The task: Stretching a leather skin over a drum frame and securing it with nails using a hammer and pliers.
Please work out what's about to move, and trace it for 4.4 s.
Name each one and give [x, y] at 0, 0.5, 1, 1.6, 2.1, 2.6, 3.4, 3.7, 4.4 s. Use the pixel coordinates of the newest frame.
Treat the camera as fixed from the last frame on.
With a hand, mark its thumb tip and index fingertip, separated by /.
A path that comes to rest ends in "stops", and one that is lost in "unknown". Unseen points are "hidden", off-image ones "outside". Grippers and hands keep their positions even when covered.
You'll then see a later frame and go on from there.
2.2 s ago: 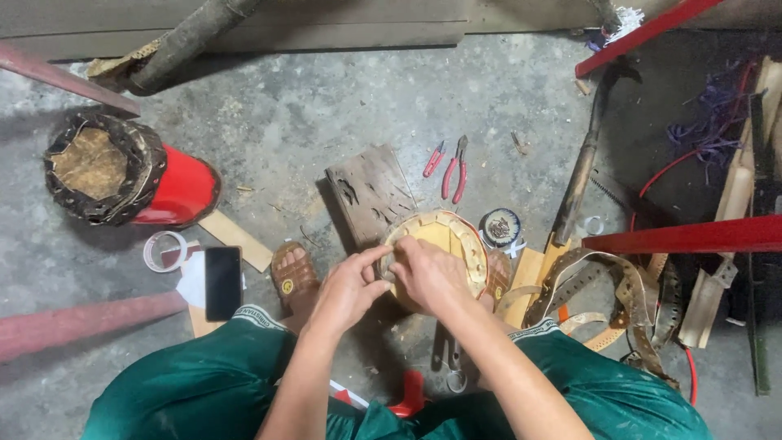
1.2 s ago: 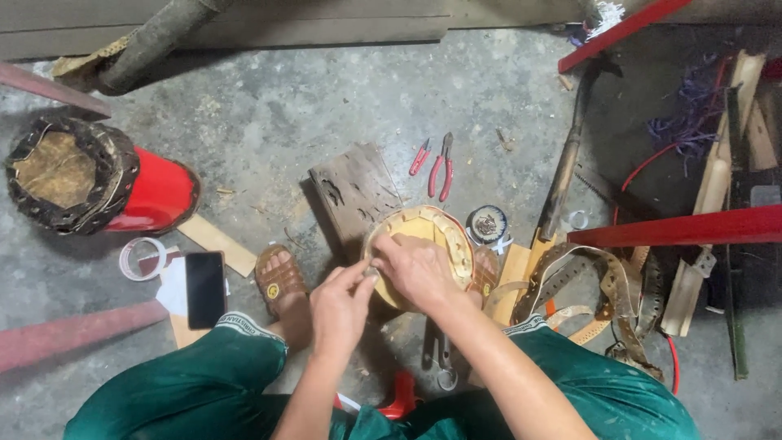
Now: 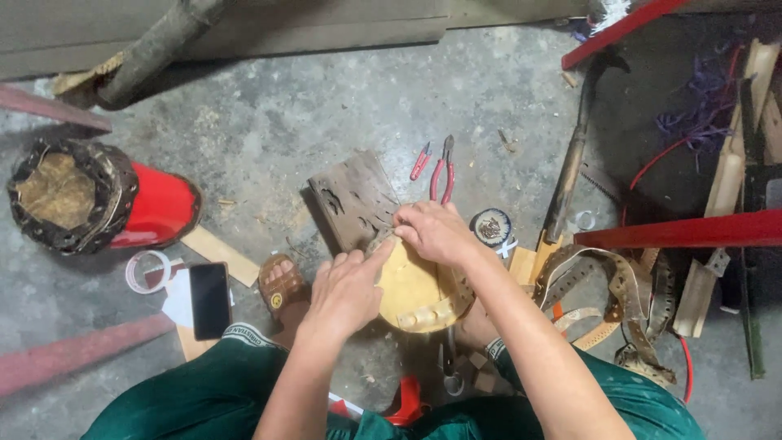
left hand: [376, 289]/[389, 243] [376, 291]/[383, 245] [383, 294]/[387, 243] [385, 275]/[384, 249] [382, 262]/[388, 248] [370, 269]/[369, 258] [367, 276]/[365, 265] [376, 277]/[377, 265] [372, 279]/[372, 267]
right hand: [396, 228]/[401, 227] [423, 223]/[419, 211] [408, 228]/[415, 217] [389, 251]/[400, 229] [389, 251]/[396, 227] [519, 224]/[517, 223] [463, 232]/[461, 229] [459, 229]/[458, 226] [453, 232]/[456, 231]

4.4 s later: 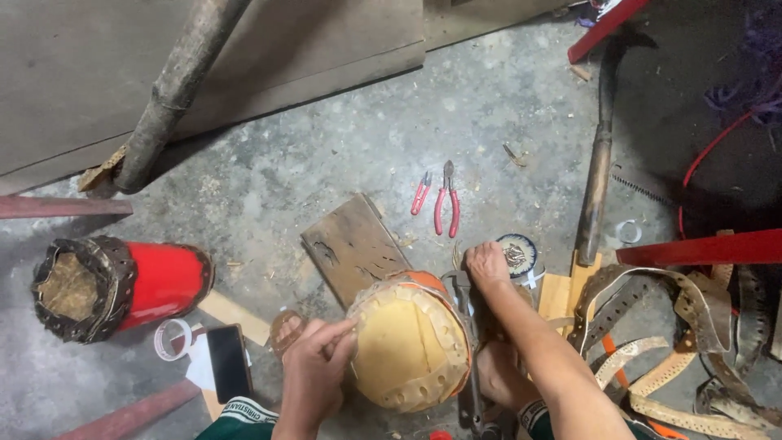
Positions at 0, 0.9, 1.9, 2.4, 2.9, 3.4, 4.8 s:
small orange drum with pale leather skin: [409, 341] [410, 340] [412, 336] [398, 335] [394, 335] [399, 335] [427, 330]
claw hammer: [470, 348] [470, 348] [470, 348] [470, 348] [470, 348] [470, 348] [555, 335]
small metal nail: hidden hidden [537, 231] [364, 290] [353, 292] [356, 292] [383, 302]
left hand: [352, 342]/[354, 327] [351, 341]/[352, 327] [362, 329]/[367, 316] [354, 320]/[357, 296] [361, 312]/[363, 292] [363, 305]/[367, 295] [377, 308]/[381, 306]
right hand: [475, 257]/[479, 255] [536, 252]/[536, 245] [541, 222]/[537, 219] [371, 301]/[374, 295] [347, 302]/[352, 303] [348, 302]/[354, 301] [541, 336]/[554, 299]

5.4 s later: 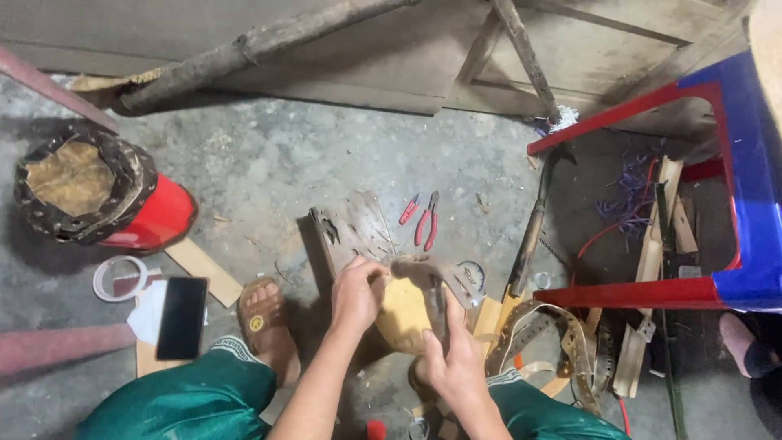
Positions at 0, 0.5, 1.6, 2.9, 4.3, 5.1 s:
claw hammer: [436, 306] [427, 303] [426, 306] [455, 307] [444, 312] [427, 304]
right hand: [430, 340]/[445, 292] [427, 334]/[441, 298] [423, 338]/[431, 295] [442, 342]/[457, 306] [435, 342]/[446, 307] [431, 333]/[439, 296]

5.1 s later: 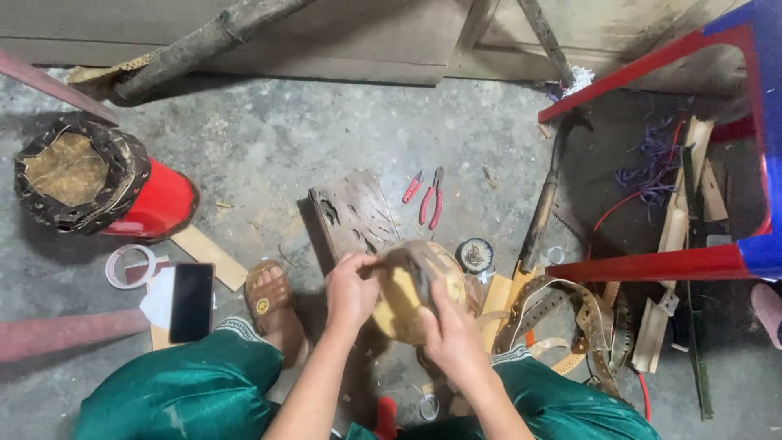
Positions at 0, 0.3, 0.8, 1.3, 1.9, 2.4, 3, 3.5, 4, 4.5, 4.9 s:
claw hammer: [426, 287] [458, 276] [427, 288] [427, 290] [459, 279] [455, 289] [424, 288] [439, 287] [444, 285] [433, 282] [439, 288]
left hand: [378, 274]/[378, 266] [378, 274]/[380, 266] [378, 275]/[381, 268] [376, 274]/[380, 269] [375, 274]/[375, 269] [376, 275]/[374, 270] [377, 276]/[379, 274] [393, 272]/[384, 255] [392, 270]/[392, 266] stops
right hand: [432, 316]/[439, 279] [448, 313]/[459, 263] [436, 324]/[444, 276] [427, 319]/[437, 282] [448, 319]/[461, 271] [440, 324]/[458, 281] [424, 320]/[437, 280] [437, 318]/[450, 282] [442, 315]/[449, 283] [435, 316]/[446, 278] [441, 319]/[451, 278]

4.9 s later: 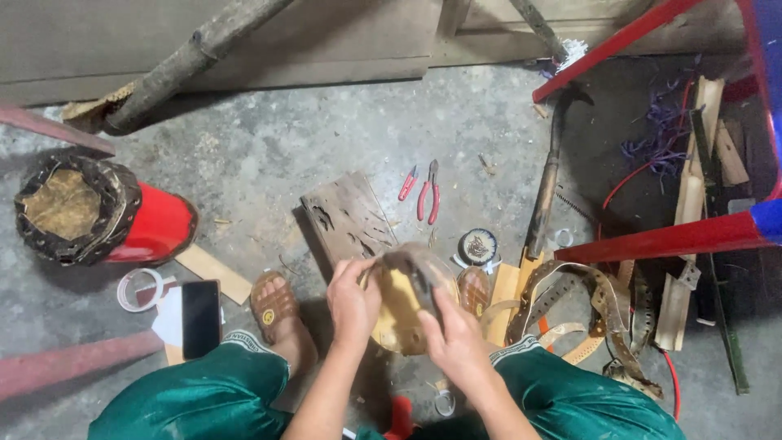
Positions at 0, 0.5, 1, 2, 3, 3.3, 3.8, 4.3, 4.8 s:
claw hammer: [423, 285] [415, 284] [420, 278] [409, 283] [405, 285] [406, 287] [405, 295] [420, 294] [418, 292]
right hand: [427, 315]/[434, 273] [418, 313]/[424, 270] [424, 311]/[428, 268] [415, 315]/[419, 276] [412, 318]/[419, 279] [411, 323]/[419, 287] [413, 326]/[421, 298] [420, 332]/[424, 291] [419, 323]/[425, 284]

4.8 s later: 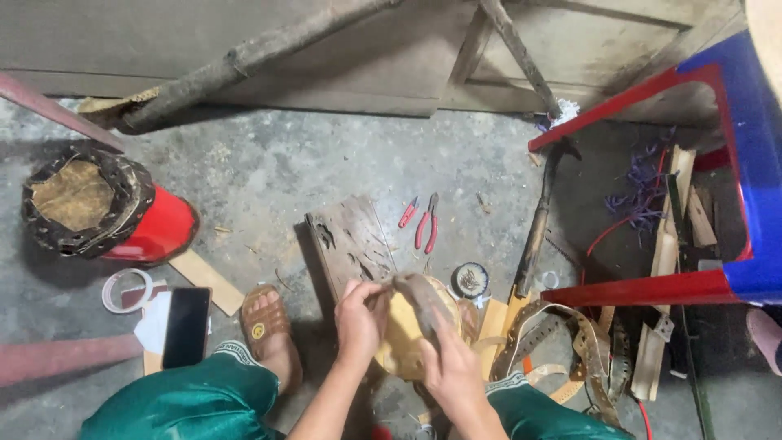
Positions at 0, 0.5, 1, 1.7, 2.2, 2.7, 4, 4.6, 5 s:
claw hammer: [428, 313] [445, 318] [423, 313] [436, 315] [437, 318] [450, 317] [429, 316] [429, 315] [421, 315]
right hand: [426, 344]/[435, 306] [436, 360]/[445, 324] [425, 349]/[432, 313] [436, 358]/[446, 318] [435, 356]/[448, 321] [442, 357]/[458, 323] [426, 356]/[434, 314] stops

